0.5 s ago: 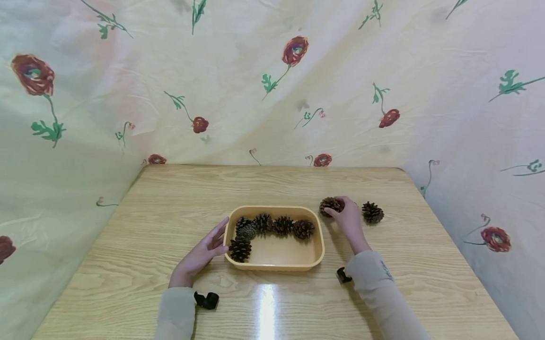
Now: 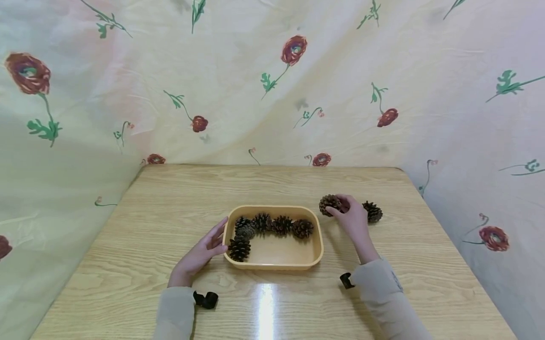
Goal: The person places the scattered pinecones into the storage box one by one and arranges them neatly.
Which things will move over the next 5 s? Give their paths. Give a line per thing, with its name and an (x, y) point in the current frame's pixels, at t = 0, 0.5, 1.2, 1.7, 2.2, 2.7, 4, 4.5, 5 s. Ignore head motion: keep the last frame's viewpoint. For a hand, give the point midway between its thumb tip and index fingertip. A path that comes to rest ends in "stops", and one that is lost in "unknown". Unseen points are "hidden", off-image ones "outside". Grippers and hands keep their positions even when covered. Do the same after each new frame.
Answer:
round reddish-brown pinecone: (330, 205) (331, 205) (322, 208) (312, 215) (302, 223) (291, 230) (271, 242) (265, 245) (262, 249)
right hand: (341, 201) (341, 201) (332, 203) (322, 212) (312, 220) (300, 227) (278, 240) (270, 242) (266, 247)

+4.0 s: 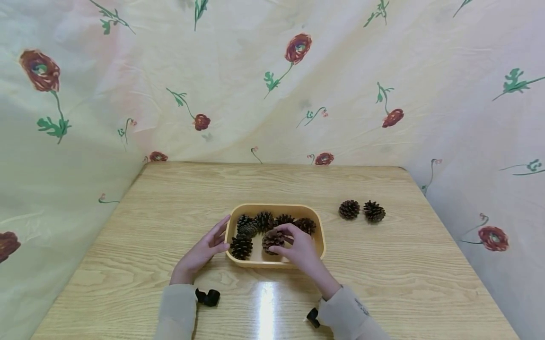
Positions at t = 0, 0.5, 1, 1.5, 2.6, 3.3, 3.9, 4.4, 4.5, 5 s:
round reddish-brown pinecone: (273, 242) (267, 245) (264, 249) stops
right hand: (280, 240) (272, 241) (268, 246) (269, 248) (290, 239) (315, 234) (342, 228) (358, 222) (359, 220) (364, 211)

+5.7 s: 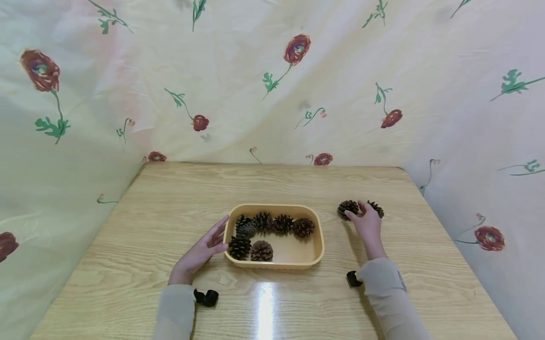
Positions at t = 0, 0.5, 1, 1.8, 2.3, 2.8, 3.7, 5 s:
round dark brown pinecone: (347, 210) (347, 210) (347, 209) (342, 213) (336, 222) (324, 228) (292, 242) (283, 252)
right hand: (362, 206) (360, 206) (360, 205) (353, 208) (346, 216) (333, 223) (298, 238) (290, 248)

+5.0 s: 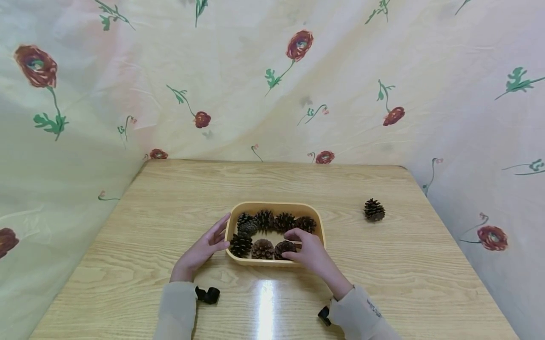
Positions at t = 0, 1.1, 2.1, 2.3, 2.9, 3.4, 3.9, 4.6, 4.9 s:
spiky dark pinecone: (374, 211) (374, 211) (374, 211) (374, 211) (374, 211) (374, 209) (373, 210) (362, 209) (355, 209)
right hand: (292, 246) (311, 238) (358, 226) (373, 223) (387, 217) (386, 212) (385, 212) (374, 212) (368, 212)

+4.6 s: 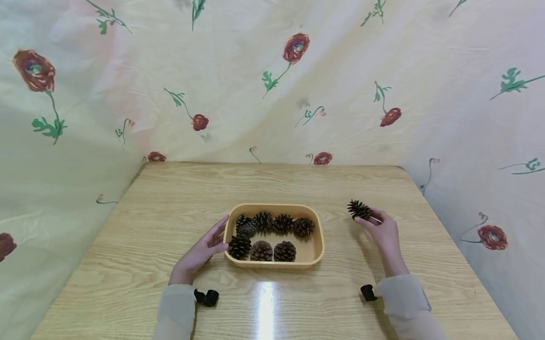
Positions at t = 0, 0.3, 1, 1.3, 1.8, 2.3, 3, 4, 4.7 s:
spiky dark pinecone: (359, 210) (352, 210) (328, 224) (320, 229) (311, 238) (308, 243) (306, 244) (306, 244) hidden
right hand: (372, 212) (366, 212) (342, 224) (334, 230) (324, 238) (320, 244) (319, 246) (313, 246) unknown

